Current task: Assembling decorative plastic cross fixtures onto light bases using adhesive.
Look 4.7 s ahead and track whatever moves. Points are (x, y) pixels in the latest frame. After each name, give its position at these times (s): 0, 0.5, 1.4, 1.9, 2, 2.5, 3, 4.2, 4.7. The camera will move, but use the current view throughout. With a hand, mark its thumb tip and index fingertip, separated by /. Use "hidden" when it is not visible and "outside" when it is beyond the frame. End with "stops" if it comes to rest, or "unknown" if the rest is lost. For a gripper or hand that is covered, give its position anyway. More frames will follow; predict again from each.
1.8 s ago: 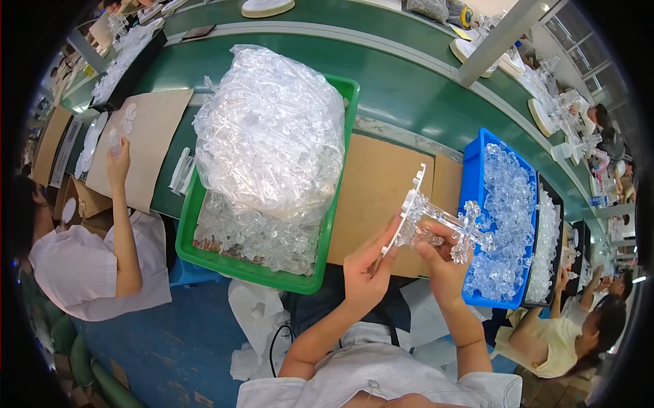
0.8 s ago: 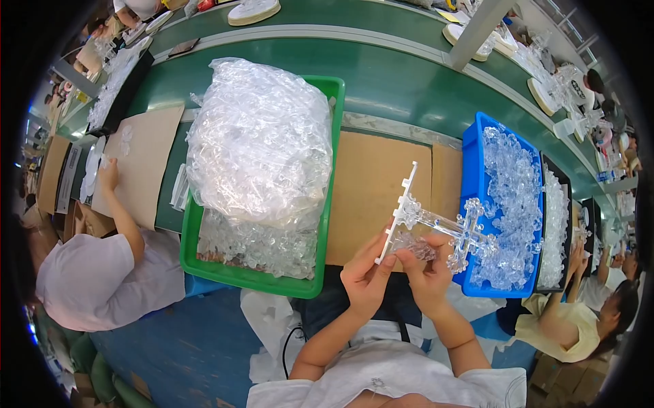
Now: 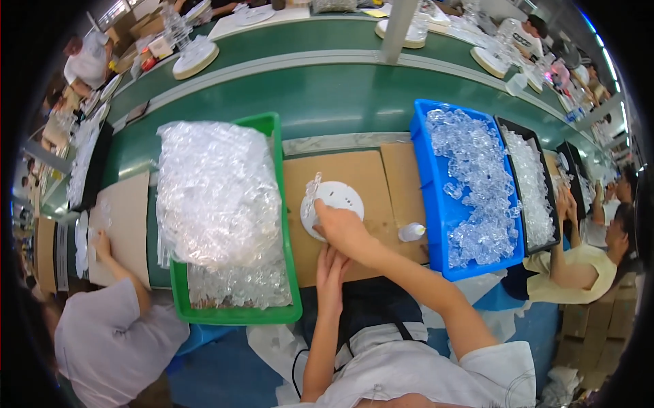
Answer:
small clear plastic ornament: hidden hidden (346, 241) (344, 216) (349, 212) (380, 208) stops
small glue bottle with yellow tip: (411, 233) (411, 233) (411, 233) (411, 233) (411, 233) (411, 233) (392, 247) stops
left hand: (334, 259)/(332, 245) (338, 275)/(343, 264) (352, 255)/(334, 232) (344, 254)/(335, 234) (347, 254)/(337, 233) (359, 253)/(354, 233) (355, 233)/(344, 217) stops
right hand: (317, 224)/(315, 200) (453, 179)/(454, 166) (356, 242)/(357, 226) (348, 222)/(349, 210) (349, 224)/(353, 211) (394, 245)/(418, 227) (378, 262)/(389, 246) stops

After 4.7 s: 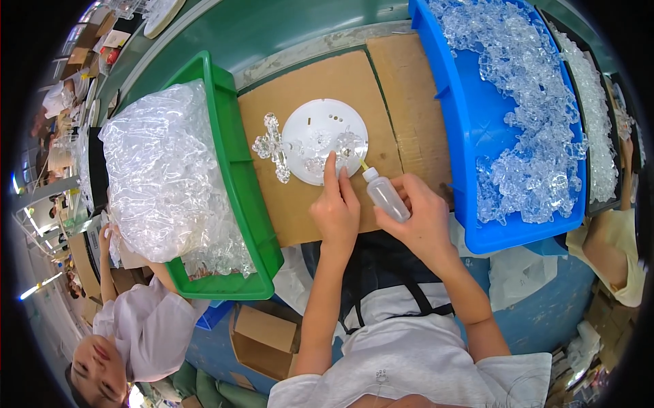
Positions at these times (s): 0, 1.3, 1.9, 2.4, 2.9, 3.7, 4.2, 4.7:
white round base with clear cross: (324, 142) (352, 135) (350, 135) (349, 136) (347, 136) (346, 136) (348, 137) (342, 139)
small glue bottle with yellow tip: (386, 196) (393, 204) (394, 201) (395, 200) (395, 206) (395, 205) (422, 170) (411, 163)
left hand: (343, 171)/(331, 152) (351, 200)/(343, 171) (356, 202)/(346, 173) (356, 201)/(346, 174) (355, 171)/(333, 156) (352, 166)/(333, 152) (356, 168)/(338, 153) (355, 232)/(340, 220)
right hand: (382, 208)/(393, 189) (390, 214)/(406, 200) (391, 211)/(406, 199) (392, 210)/(407, 198) (391, 221)/(400, 201) (390, 221)/(399, 201) (406, 185)/(429, 154) (394, 274)/(397, 221)

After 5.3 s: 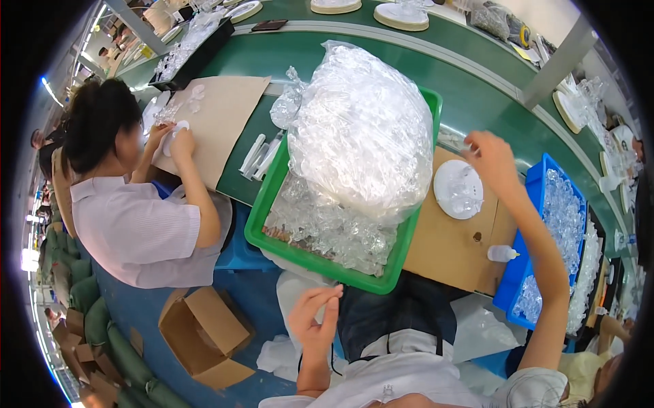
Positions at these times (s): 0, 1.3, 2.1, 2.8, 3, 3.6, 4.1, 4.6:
white round base with clear cross: (458, 188) (596, 209) stops
plastic bag of clear parts: (361, 135) (362, 125) (356, 114) (369, 106) (364, 110) (370, 124) (368, 118) (362, 130)
left hand: (336, 296)/(335, 287) (333, 206)/(296, 150) (321, 150)/(320, 128) (328, 152)/(315, 104) (298, 139)/(306, 119) (325, 182)/(319, 119) (377, 138)/(385, 139) (377, 171)/(376, 152)
right hand: (468, 153)/(470, 144) (378, 205)/(356, 170) (396, 153)/(368, 102) (404, 102)/(391, 64) (405, 119)/(394, 88) (376, 67)/(383, 58) (350, 45)/(354, 49) (325, 50)/(321, 56)

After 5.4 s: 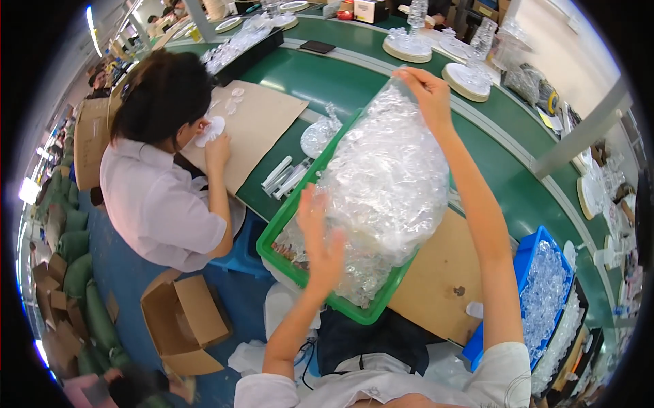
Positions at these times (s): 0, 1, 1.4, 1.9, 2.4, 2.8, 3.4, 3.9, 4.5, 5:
plastic bag of clear parts: (385, 173) (383, 169) (378, 167) (372, 171) (375, 174) (374, 173) (372, 181) (382, 184) (373, 192) (376, 186)
left hand: (342, 224)/(328, 194) (338, 222)/(335, 204) (356, 222)/(348, 203) (361, 201)/(356, 191) (347, 208)/(351, 204) (346, 213)/(349, 208) (316, 173)/(329, 171) (326, 160)/(334, 155) (314, 162)/(321, 157) (310, 156)/(319, 152)
right hand: (403, 71)/(398, 68) (377, 238)/(379, 212) (363, 164)/(401, 167) (356, 174)/(394, 172) (343, 180)/(378, 180) (344, 191)/(380, 189) (319, 248)/(338, 241) (430, 149)/(425, 154) (424, 152)/(413, 155) (419, 131)/(406, 137)

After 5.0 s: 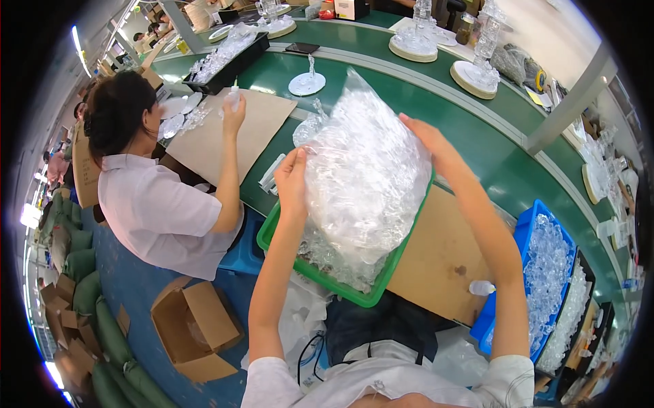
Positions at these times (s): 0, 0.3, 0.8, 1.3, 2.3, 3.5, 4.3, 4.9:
white round base with clear cross: (307, 83) (307, 83) (307, 83) (307, 83) (307, 83) (454, 220) (449, 229) (449, 229)
left hand: (301, 149)/(309, 145) (296, 148)/(300, 143) (360, 228)/(354, 190) (384, 179)/(392, 174) (357, 239)/(344, 191) (334, 241)/(326, 221) (323, 246)/(321, 228) (428, 296)/(442, 274)
right hand: (403, 115)/(391, 123) (393, 106)/(392, 116) (391, 122)/(390, 127) (373, 101)/(372, 104) (393, 98)/(391, 97) (473, 202)/(476, 201) (454, 320)/(460, 294) (431, 283)/(439, 269)

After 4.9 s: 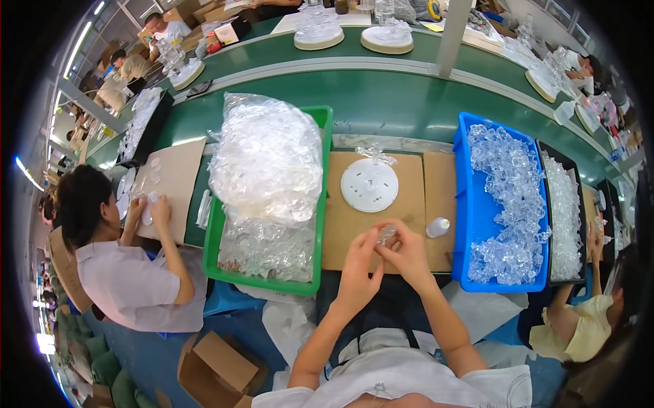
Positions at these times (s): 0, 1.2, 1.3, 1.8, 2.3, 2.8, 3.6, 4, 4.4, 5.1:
white round base with clear cross: (369, 185) (384, 227) (385, 226) (383, 224) (381, 225) (388, 216) stops
clear plastic figurine: (386, 236) (395, 232) (394, 234) (379, 235) (375, 223) stops
small clear plastic ornament: hidden hidden hidden hidden hidden hidden (513, 208) (395, 239) (393, 230) (397, 229)
left hand: (378, 259)/(376, 232) (404, 277)/(393, 253) (401, 278)/(392, 256) (394, 280)/(391, 261) (397, 278)/(388, 255) (387, 273)/(377, 251) (387, 266)/(380, 243) (389, 263)/(384, 241) (388, 265)/(383, 242) (394, 265)/(393, 234)
right hand: (374, 246)/(378, 228) (397, 240)/(404, 223) (396, 241)/(404, 226) (386, 241)/(395, 238) (394, 253)/(396, 232) (509, 216)/(506, 215) (503, 220)/(506, 203) (400, 247)/(402, 235) (401, 236)/(394, 227) (427, 254)/(450, 237)

